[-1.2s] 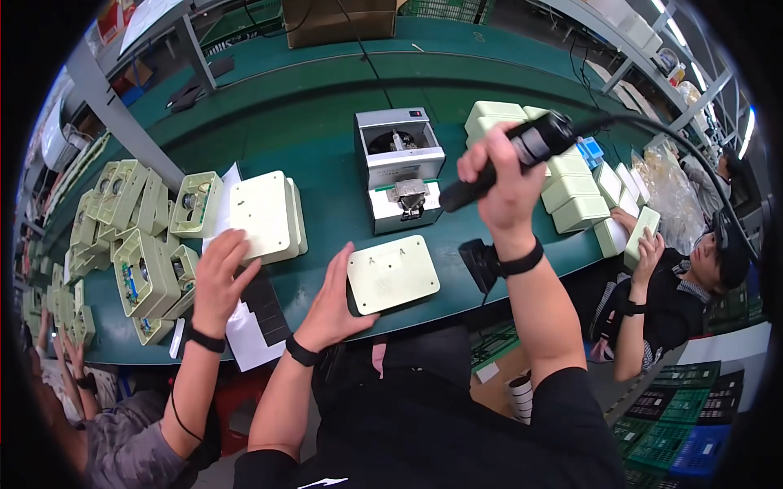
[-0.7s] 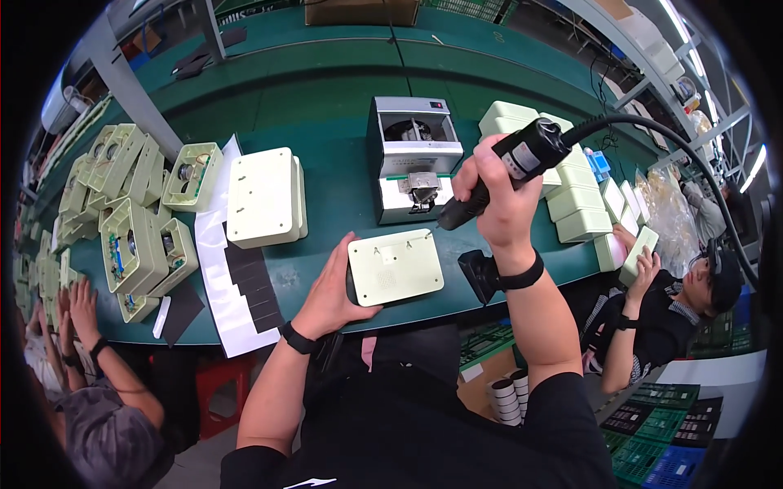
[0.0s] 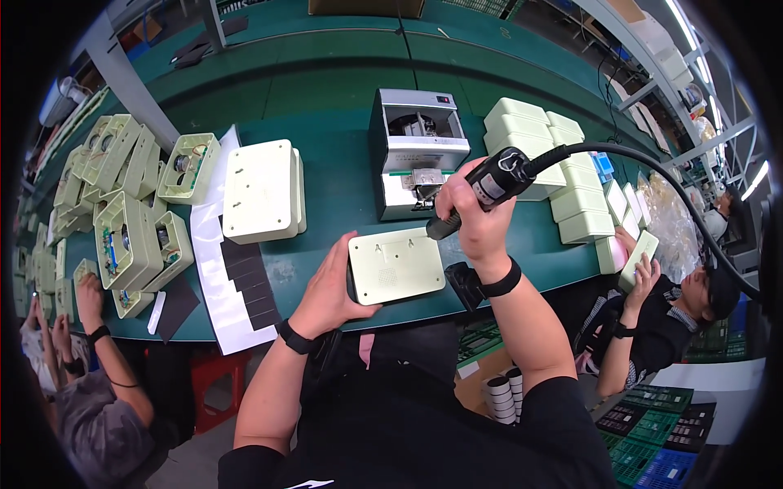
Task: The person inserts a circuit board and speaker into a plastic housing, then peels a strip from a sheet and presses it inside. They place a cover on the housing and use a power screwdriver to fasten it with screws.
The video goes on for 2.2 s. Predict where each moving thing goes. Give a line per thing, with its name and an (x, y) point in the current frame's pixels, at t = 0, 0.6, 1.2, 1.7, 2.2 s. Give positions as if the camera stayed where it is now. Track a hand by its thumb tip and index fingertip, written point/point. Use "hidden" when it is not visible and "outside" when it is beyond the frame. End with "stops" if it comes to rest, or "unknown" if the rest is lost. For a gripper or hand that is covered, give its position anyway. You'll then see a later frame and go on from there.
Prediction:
black power screwdriver: (483, 189) (496, 167) (439, 184) (517, 154) (518, 188)
pale green plastic housing with cover: (396, 265) (424, 259) (415, 260) (426, 256) (425, 256)
left hand: (377, 305)/(355, 232) (402, 293)/(390, 223) stops
right hand: (449, 179)/(456, 184) (462, 145)/(465, 146) (395, 186)/(406, 175) (487, 130)/(487, 131) (487, 163)/(489, 162)

